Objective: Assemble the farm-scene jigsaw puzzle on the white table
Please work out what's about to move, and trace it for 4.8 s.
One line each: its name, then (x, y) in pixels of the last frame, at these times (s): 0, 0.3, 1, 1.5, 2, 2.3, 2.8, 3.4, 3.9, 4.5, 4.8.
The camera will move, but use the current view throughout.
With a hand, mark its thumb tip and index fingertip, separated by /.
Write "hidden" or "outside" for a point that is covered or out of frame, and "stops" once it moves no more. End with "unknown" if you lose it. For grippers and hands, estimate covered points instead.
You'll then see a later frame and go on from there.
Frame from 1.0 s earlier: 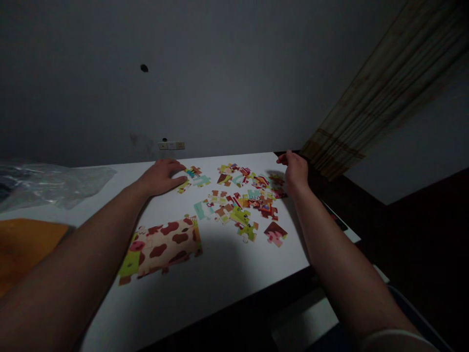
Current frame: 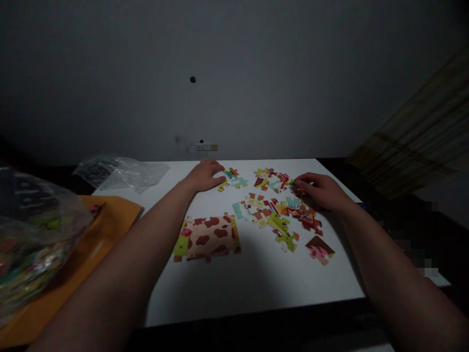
yellow and red puzzle piece: hidden hidden hidden hidden hidden hidden hidden hidden hidden (287, 203) (311, 173)
left hand: (226, 179)/(225, 171) (226, 179)/(225, 171) (226, 179)/(225, 172) (226, 179)/(225, 171) (226, 179)/(225, 171) (223, 175)/(225, 171) (221, 175)/(224, 170) (226, 167)/(230, 163) (301, 249)/(292, 225) (294, 264)/(308, 262) (297, 263)/(306, 261)
right hand: (293, 182)/(295, 185) (293, 183)/(294, 186) (292, 183)/(293, 187) (291, 183)/(293, 188) (290, 183)/(292, 188) (290, 184)/(292, 188) (291, 184)/(292, 188) (289, 185)/(288, 187) (289, 185)/(286, 188) (284, 214)/(281, 201) (304, 172)/(302, 169)

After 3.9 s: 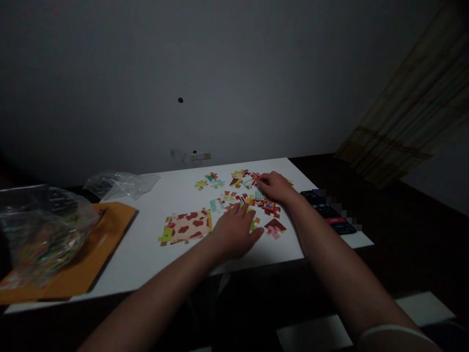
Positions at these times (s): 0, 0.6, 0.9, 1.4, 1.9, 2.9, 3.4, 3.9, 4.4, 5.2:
yellow and red puzzle piece: hidden (256, 197) (270, 171) (274, 172) (273, 173) (273, 173) (272, 173) (256, 196) hidden hidden
left hand: (260, 230)/(257, 214) (252, 241)/(262, 239) (253, 240)/(261, 238) (252, 241)/(262, 237) (254, 243)/(262, 242) (256, 244)/(261, 243) (256, 244)/(261, 242) (254, 243)/(260, 234) (255, 243)/(262, 236) (258, 249)/(266, 234)
right hand: (258, 183)/(256, 185) (253, 207)/(251, 197) (264, 171)/(265, 169) (269, 169)/(268, 169) (268, 170)/(267, 169) (267, 170)/(266, 170) (267, 171)/(266, 169) (255, 193)/(252, 192) (269, 171)/(267, 172) (267, 174)/(266, 171)

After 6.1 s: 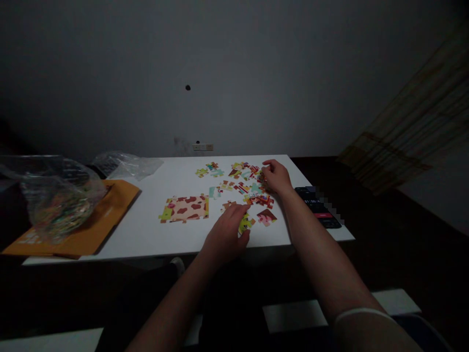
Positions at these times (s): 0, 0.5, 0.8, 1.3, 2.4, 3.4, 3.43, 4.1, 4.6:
green puzzle piece with dark spots: (243, 223) (234, 203) (242, 196) (237, 191) hidden hidden hidden hidden hidden
red and white patterned puzzle piece: hidden hidden (260, 172) (271, 171) (277, 163) (286, 164) (285, 164) (286, 169) (287, 172)
left hand: (245, 230)/(252, 207) (234, 208)/(240, 194) (237, 201)/(246, 195) (245, 213)/(243, 196) (245, 218)/(241, 199) (244, 218)/(241, 200) (243, 217)/(241, 200) (247, 219)/(245, 202) (249, 222)/(247, 203)
right hand: (263, 169)/(262, 165) (261, 172)/(259, 169) (260, 173)/(257, 170) (274, 168)/(270, 165) (280, 163)/(282, 160) (281, 166)/(283, 163) (281, 168)/(283, 164) (284, 183)/(279, 178) (269, 199)/(266, 195)

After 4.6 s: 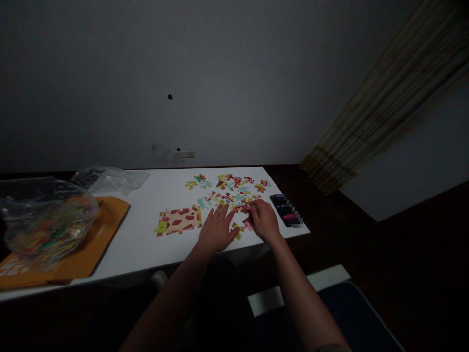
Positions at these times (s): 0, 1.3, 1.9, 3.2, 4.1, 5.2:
reddish-brown puzzle piece: (248, 207) hidden (268, 218) hidden hidden (263, 221)
right hand: (252, 206)/(249, 203) (248, 213)/(245, 212) (274, 205)/(276, 218) (246, 215)/(246, 215) (239, 218)/(240, 214) (266, 214)/(263, 216)

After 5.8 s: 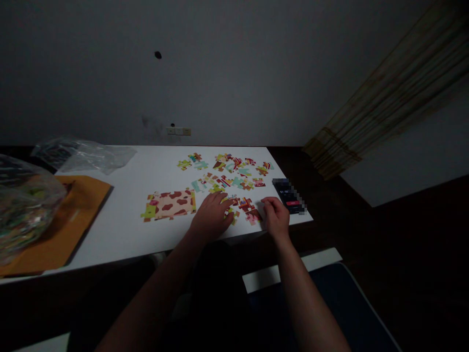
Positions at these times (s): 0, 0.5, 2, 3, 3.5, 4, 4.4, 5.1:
reddish-brown puzzle piece: (261, 208) (261, 208) (259, 207) (246, 191) (246, 192) (245, 193) hidden hidden
left hand: (230, 212)/(233, 202) (229, 212)/(233, 202) (237, 222)/(237, 202) (232, 221)/(237, 204) (232, 221)/(239, 206) (232, 219)/(238, 206) stops
right hand: (266, 201)/(261, 203) (266, 202)/(262, 203) (263, 202)/(258, 204) (248, 192)/(247, 187) (249, 192)/(247, 190) (248, 192)/(246, 190) (245, 191)/(243, 183) (242, 193)/(238, 188)

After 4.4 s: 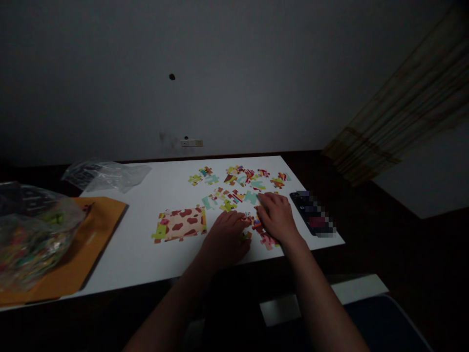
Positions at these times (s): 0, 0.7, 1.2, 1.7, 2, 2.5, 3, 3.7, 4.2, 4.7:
left hand: (245, 239)/(253, 225) (245, 238)/(253, 225) (246, 235)/(253, 224) (246, 234)/(253, 224) (247, 234)/(253, 224) (243, 227)/(246, 218) (181, 233)/(184, 218) (177, 246)/(179, 240) (175, 245)/(179, 241) (168, 244)/(178, 238)
right hand: (259, 207)/(256, 197) (256, 209)/(251, 203) (259, 207)/(256, 202) (260, 207)/(257, 199) (261, 205)/(257, 199) (265, 236)/(260, 223) (270, 241)/(260, 223) (241, 243)/(232, 236) (231, 212)/(219, 208) (238, 211)/(221, 205)

